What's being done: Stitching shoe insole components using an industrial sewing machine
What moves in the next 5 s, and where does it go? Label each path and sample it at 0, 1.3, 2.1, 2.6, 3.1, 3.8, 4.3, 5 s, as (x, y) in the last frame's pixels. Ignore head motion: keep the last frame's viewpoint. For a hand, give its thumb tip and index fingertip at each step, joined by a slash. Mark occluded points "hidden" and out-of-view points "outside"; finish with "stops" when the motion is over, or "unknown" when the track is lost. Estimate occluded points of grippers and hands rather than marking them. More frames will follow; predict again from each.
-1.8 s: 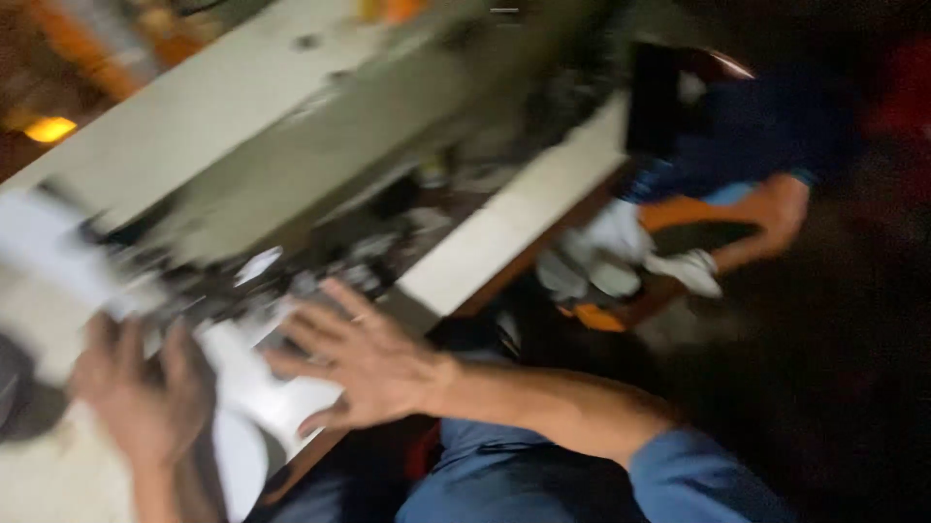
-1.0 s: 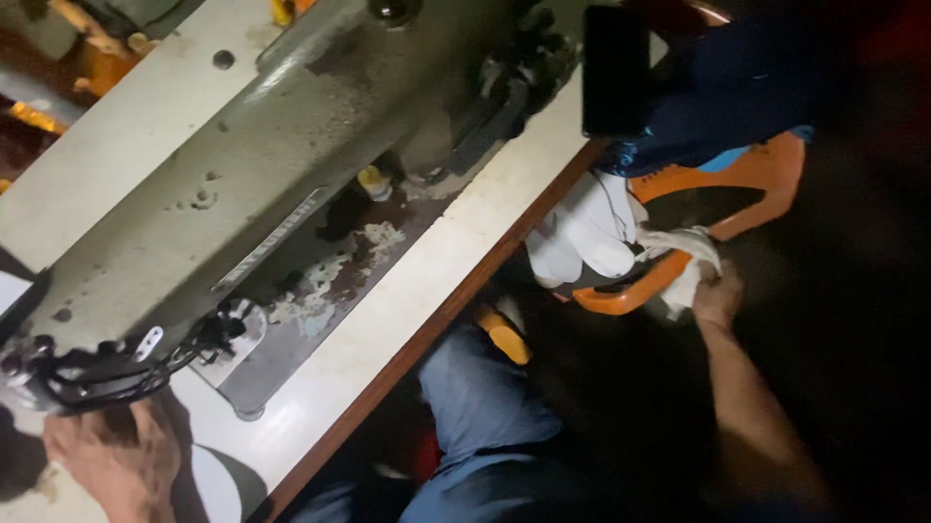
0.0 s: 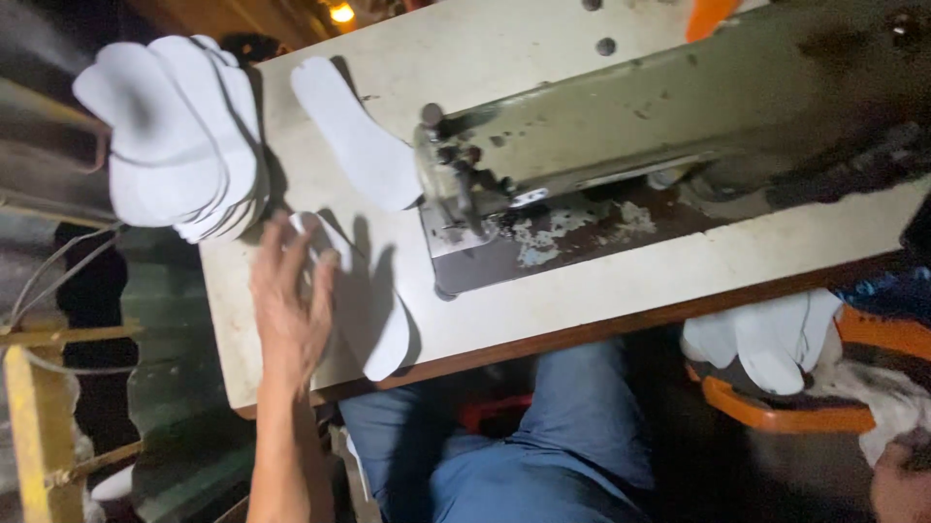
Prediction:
white insole: (361, 302) (475, 329) (477, 329) (475, 330) (476, 328) stops
off-white rag: (887, 402) (895, 424) stops
left hand: (334, 255)/(318, 221) (493, 339)/(472, 277) (494, 330)/(474, 266) (488, 333)/(468, 265) (489, 331)/(470, 266) (483, 327)/(464, 260) stops
right hand: (876, 425)/(914, 424) (514, 379)/(496, 368) unknown

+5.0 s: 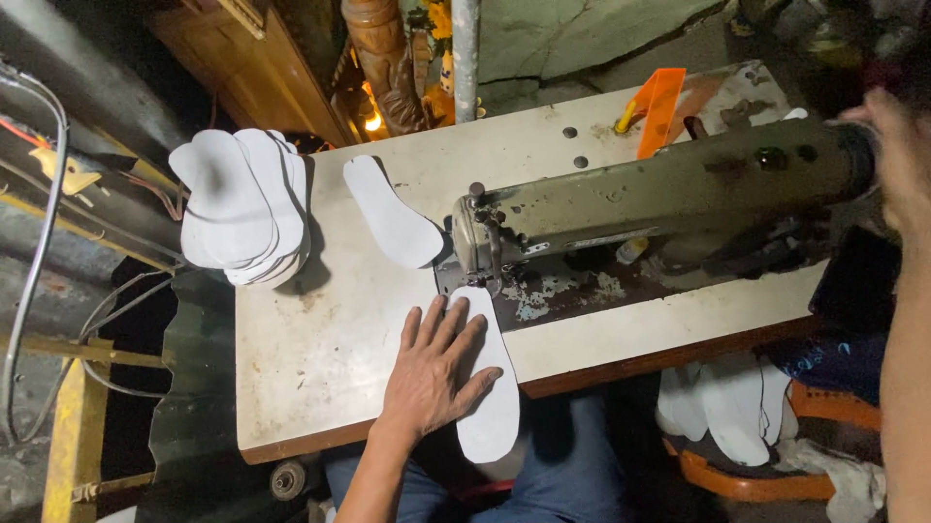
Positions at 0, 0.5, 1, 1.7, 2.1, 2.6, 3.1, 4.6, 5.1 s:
white insole: (486, 370) (487, 372) (487, 372) (483, 361) (482, 352) (482, 341) (479, 333) (474, 324) (472, 321)
white insole: (391, 214) (391, 214) (391, 214) (391, 214) (391, 214) (395, 213) (244, 180) (291, 191) (291, 191)
left hand: (496, 372)/(481, 318) (495, 371)/(483, 317) (495, 370)/(482, 315) (487, 359)/(468, 305) (480, 353)/(463, 303) (422, 283)/(419, 239) (261, 273)/(273, 222) (470, 380)/(460, 313) (463, 348)/(449, 308)
right hand: (867, 99)/(839, 117) (873, 100)/(836, 119) (855, 114)/(832, 123) (879, 143)/(893, 121) (557, 393)/(563, 348) (497, 412)/(502, 357) (492, 393)/(500, 349) (494, 367)/(496, 322) (504, 369)/(499, 325)

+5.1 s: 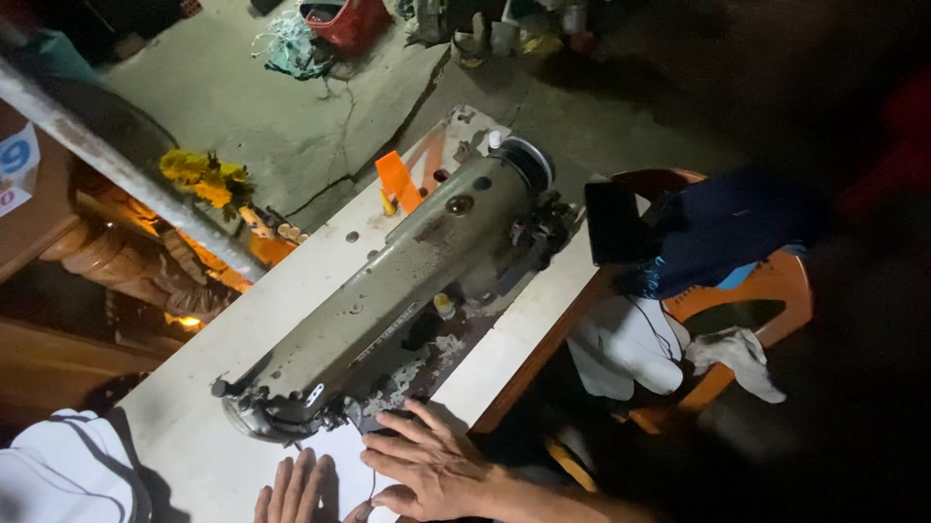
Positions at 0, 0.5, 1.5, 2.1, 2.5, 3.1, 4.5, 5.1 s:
white insole: (343, 462) (336, 454) (330, 448) (315, 434) (284, 432) (266, 462) (352, 481) (346, 478)
left hand: (361, 486)/(326, 459) (333, 461)/(321, 441) (357, 470)/(313, 432) (354, 459)/(311, 419) (352, 457)/(299, 430) (334, 480)/(286, 460) outside/(387, 498) outside/(369, 505)
right hand: (379, 497)/(362, 453) (390, 496)/(366, 459) (372, 495)/(356, 449) (362, 489)/(350, 442) (362, 486)/(352, 438) (366, 481)/(349, 429) (380, 448)/(358, 432) (378, 449)/(357, 434)

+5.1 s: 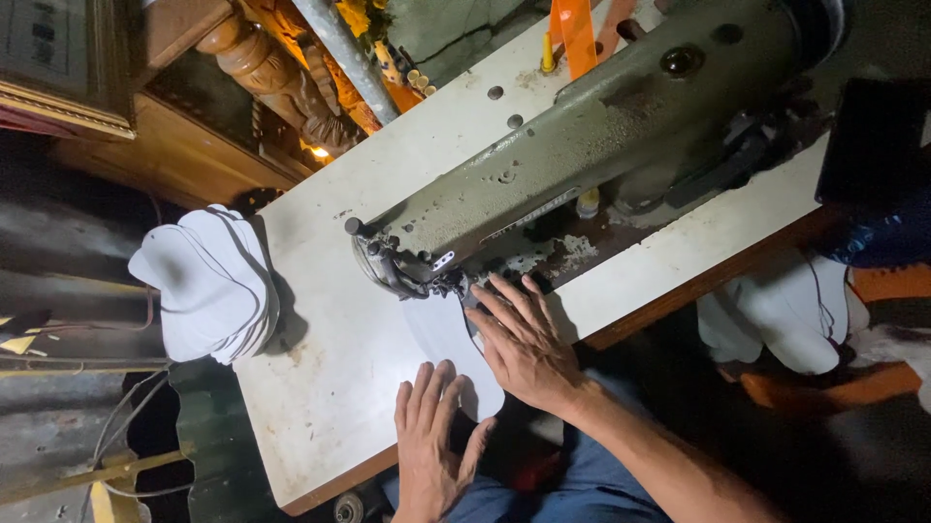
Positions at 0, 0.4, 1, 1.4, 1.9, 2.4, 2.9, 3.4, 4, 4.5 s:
white insole: (448, 349) (449, 341) (447, 328) (446, 321) (446, 314) (445, 307) (443, 304) (441, 305) stops
left hand: (493, 422)/(463, 379) (490, 410)/(456, 362) (489, 394)/(453, 349) (491, 377)/(452, 338) (481, 366)/(447, 329) (464, 358)/(433, 316) (451, 348)/(422, 302) (450, 339)/(425, 289) (446, 326)/(420, 284) (454, 325)/(412, 286)
right hand: (485, 333)/(467, 311) (485, 333)/(467, 313) (491, 334)/(469, 313) (484, 332)/(475, 309) (483, 330)/(478, 311) (475, 341)/(472, 317) (466, 350)/(463, 307) stops

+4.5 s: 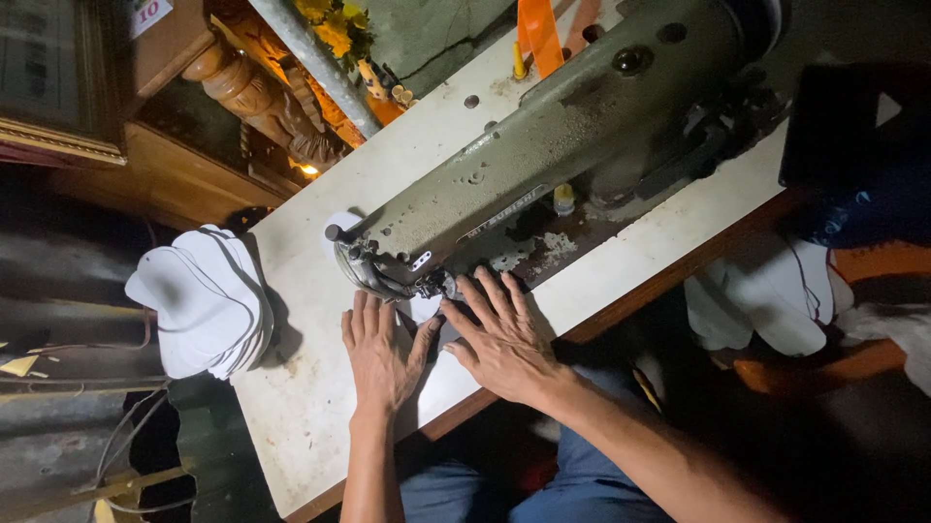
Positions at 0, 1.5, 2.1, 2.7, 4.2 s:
white insole: (416, 302) (399, 357) (431, 360) (437, 346) (432, 326)
left hand: (437, 324)/(396, 289) (440, 429)/(402, 402) (450, 442)/(444, 414) (458, 422)/(453, 396) (453, 390)/(440, 369)
right hand: (447, 347)/(445, 306) (454, 331)/(440, 298) (461, 327)/(442, 303) stops

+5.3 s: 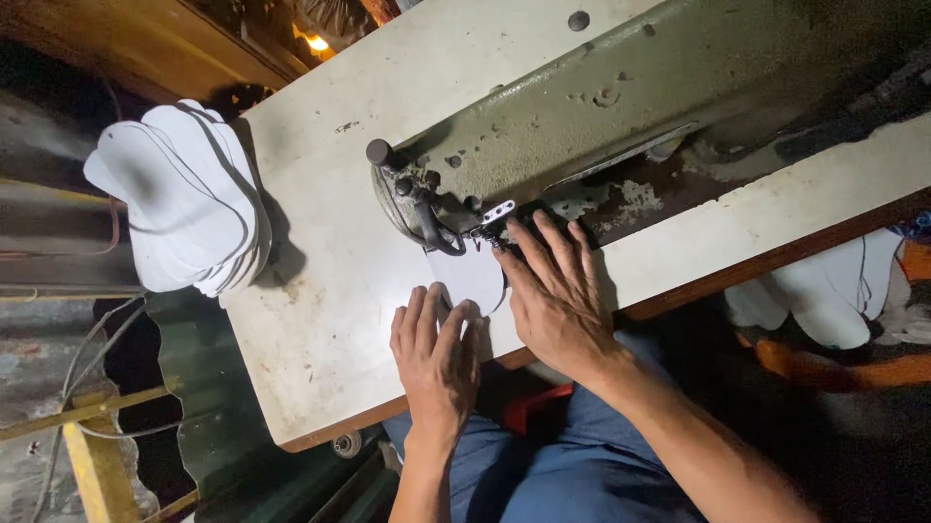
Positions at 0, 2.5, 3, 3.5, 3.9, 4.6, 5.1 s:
white insole: (465, 270) (465, 251) (416, 265) (454, 303) (460, 310) (477, 295) (476, 287)
right hand: (517, 282)/(495, 251) (506, 296)/(508, 240) (495, 295)/(498, 235) (499, 294)/(495, 243) (511, 290)/(493, 251) (524, 284)/(495, 254) (521, 289)/(495, 256)

